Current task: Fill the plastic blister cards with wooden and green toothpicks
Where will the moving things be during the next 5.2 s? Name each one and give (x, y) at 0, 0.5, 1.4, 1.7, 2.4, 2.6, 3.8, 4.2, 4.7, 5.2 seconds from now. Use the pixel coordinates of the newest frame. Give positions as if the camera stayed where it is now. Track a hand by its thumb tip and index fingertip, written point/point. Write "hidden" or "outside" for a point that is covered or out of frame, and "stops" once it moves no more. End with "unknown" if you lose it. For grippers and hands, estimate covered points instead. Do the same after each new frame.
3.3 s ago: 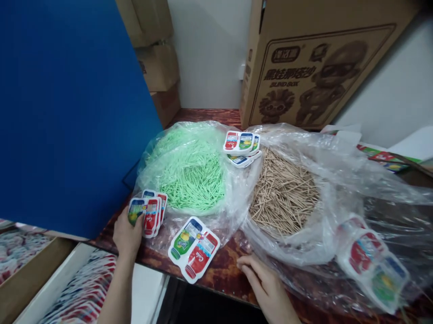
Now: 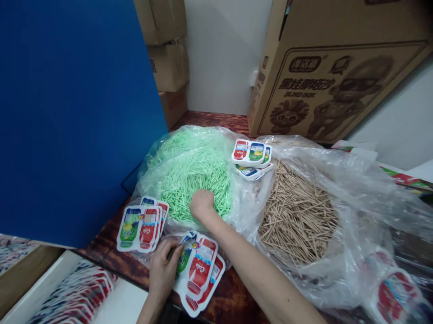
soda-print blister card: (193, 262) (195, 261) (195, 262) (197, 266) (201, 272) (201, 272) (194, 266) (193, 266) (192, 265) (192, 259)
bunch of green toothpicks: hidden (210, 195) (221, 197) (222, 209) (230, 204) (227, 221) (242, 264) (227, 199) (234, 226) (253, 278)
left hand: (182, 245)/(181, 250) (183, 247)/(181, 251) (182, 247)/(180, 249) (182, 248)/(181, 237) (214, 193)/(214, 190) (219, 203)/(220, 192) (188, 253)/(179, 236) (184, 253)/(176, 237) (181, 254)/(174, 242) (177, 257)/(177, 252)
right hand: (196, 203)/(197, 199) (206, 194)/(205, 197) (214, 193)/(215, 190) (215, 203)/(217, 199) (222, 199)/(223, 195) (218, 225)/(222, 222) (237, 264)/(228, 260) (224, 197)/(223, 201) (229, 218)/(226, 214) (245, 275)/(238, 276)

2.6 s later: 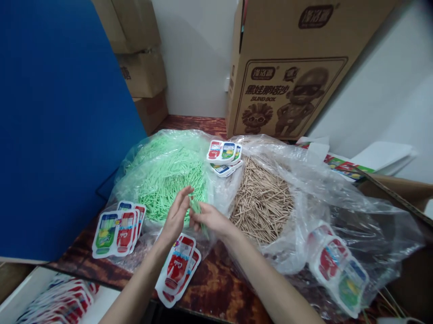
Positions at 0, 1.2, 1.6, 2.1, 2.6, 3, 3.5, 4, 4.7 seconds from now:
bunch of green toothpicks: (197, 213) (211, 249) (200, 194) (204, 217) (221, 260) stops
left hand: (187, 197)/(191, 188) (165, 248)/(156, 234) (161, 249)/(153, 236) (158, 250)/(152, 241) (153, 252)/(154, 249) (155, 252)/(157, 251) (154, 247)/(154, 247) (158, 248)/(160, 248) (164, 250)/(165, 250)
right hand: (189, 217)/(192, 214) (207, 250)/(200, 248) (197, 193)/(196, 196) (199, 210)/(197, 208) (215, 258)/(208, 261) stops

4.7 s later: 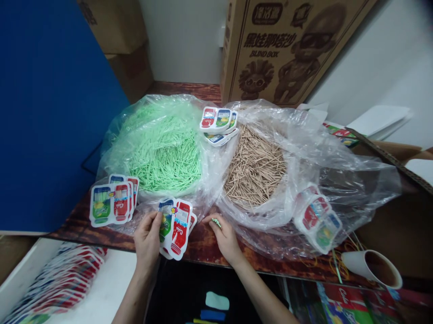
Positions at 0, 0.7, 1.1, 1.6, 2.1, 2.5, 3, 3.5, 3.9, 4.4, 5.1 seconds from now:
soda-print blister card: (173, 226) (183, 234) (204, 246) (208, 242) (211, 233) (213, 248) (212, 247) (210, 235) (207, 233) (197, 235) (211, 191)
bunch of green toothpicks: (216, 222) (218, 222) (217, 197) (203, 218) hidden hidden hidden hidden hidden hidden hidden
left hand: (161, 216)/(163, 216) (171, 220)/(174, 220) (192, 225)/(196, 227) (196, 223)/(201, 222) (197, 223)/(198, 219) (205, 237)/(202, 236) (212, 241)/(209, 247) (213, 236)/(210, 234) (213, 232)/(210, 231) (202, 230)/(201, 227) (216, 185)/(214, 182)
right hand: (210, 221)/(203, 223) (211, 220)/(205, 223) (218, 188)/(215, 191) (206, 209)/(205, 192) (214, 225)/(207, 221) (214, 231)/(205, 233) (217, 231)/(209, 223) (214, 224)/(224, 239) (231, 210)/(234, 224) (242, 188)/(244, 165) (234, 176)/(230, 174)

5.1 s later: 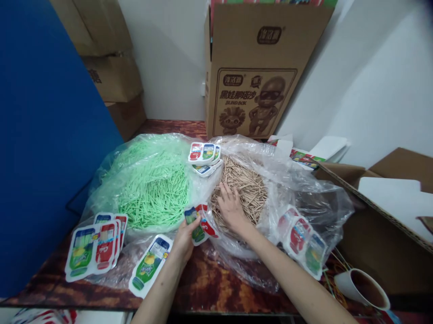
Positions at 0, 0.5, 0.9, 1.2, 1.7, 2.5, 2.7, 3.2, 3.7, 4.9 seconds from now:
soda-print blister card: (201, 222) (195, 226) (196, 228) (195, 229) (195, 230) (198, 273) (200, 279) (195, 281) (191, 282) (179, 273)
bunch of wooden toothpicks: hidden hidden hidden (231, 206) (245, 199) (247, 193) (252, 201) (240, 217) (222, 262) (220, 240)
left hand: (205, 216)/(204, 212) (199, 220)/(198, 215) (198, 221)/(198, 216) (198, 222)/(197, 217) (199, 223)/(198, 218) (200, 263)/(200, 257) (202, 270)/(200, 263) (199, 272)/(198, 265) (195, 274)/(193, 266) (180, 265)/(180, 258)
right hand: (223, 204)/(219, 202) (218, 212)/(221, 201) (226, 214)/(222, 205) (229, 212)/(226, 210) (239, 194)/(242, 200) (241, 188)/(241, 187) (244, 188)/(242, 191) (234, 210)/(234, 208) (215, 257)/(210, 260) (213, 239)/(213, 239)

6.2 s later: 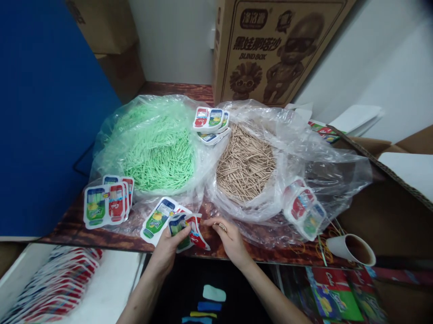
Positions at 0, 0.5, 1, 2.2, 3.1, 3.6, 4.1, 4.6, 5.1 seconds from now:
soda-print blister card: (189, 231) (191, 232) (193, 236) (207, 234) (214, 231) (211, 228) (212, 225) (200, 222) (177, 226)
bunch of wooden toothpicks: (222, 227) (224, 226) (228, 227) (238, 209) (239, 197) (231, 206) (225, 210) hidden hidden
left hand: (190, 226)/(189, 219) (196, 226)/(193, 220) (199, 233)/(199, 228) (211, 234)/(210, 232) (220, 230)/(218, 229) (215, 225)/(212, 224) (214, 223)/(213, 221) (198, 219)/(199, 222) (167, 223)/(165, 220)
right hand: (213, 224)/(206, 226) (215, 223)/(208, 225) (219, 223)/(210, 224) (227, 207)/(219, 208) (240, 187)/(236, 190) (227, 199)/(224, 202) (219, 212)/(215, 211) (218, 226)/(207, 213) (211, 222)/(203, 209)

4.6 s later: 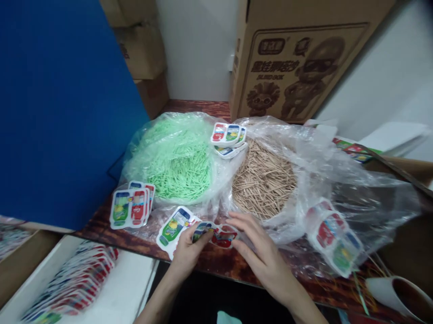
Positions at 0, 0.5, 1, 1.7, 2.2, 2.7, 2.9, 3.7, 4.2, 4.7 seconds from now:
soda-print blister card: (214, 235) (192, 236) (129, 206) (127, 210) stops
soda-print blister card: (181, 232) (181, 232) (181, 232) (180, 232) (177, 231) (200, 237) (190, 237) (189, 232) (188, 233) (172, 224)
bunch of green toothpicks: hidden hidden hidden hidden hidden hidden hidden hidden (184, 181) (195, 176)
left hand: (214, 231)/(214, 234) (184, 231)/(182, 228) (124, 195)/(112, 189) (173, 215)/(171, 220) (167, 218)/(171, 216) (187, 225)/(187, 226) (178, 224)/(181, 225) (173, 228)/(177, 228) (173, 229)/(176, 228) (164, 214)/(165, 216)
right hand: (234, 241)/(223, 226) (228, 235)/(220, 221) (235, 234)/(231, 236) (229, 242)/(226, 245) (224, 239)/(221, 230) (208, 219)/(211, 227) (194, 215)/(201, 226) (179, 189)/(179, 190) (187, 186)/(186, 188) (189, 172)/(192, 173)

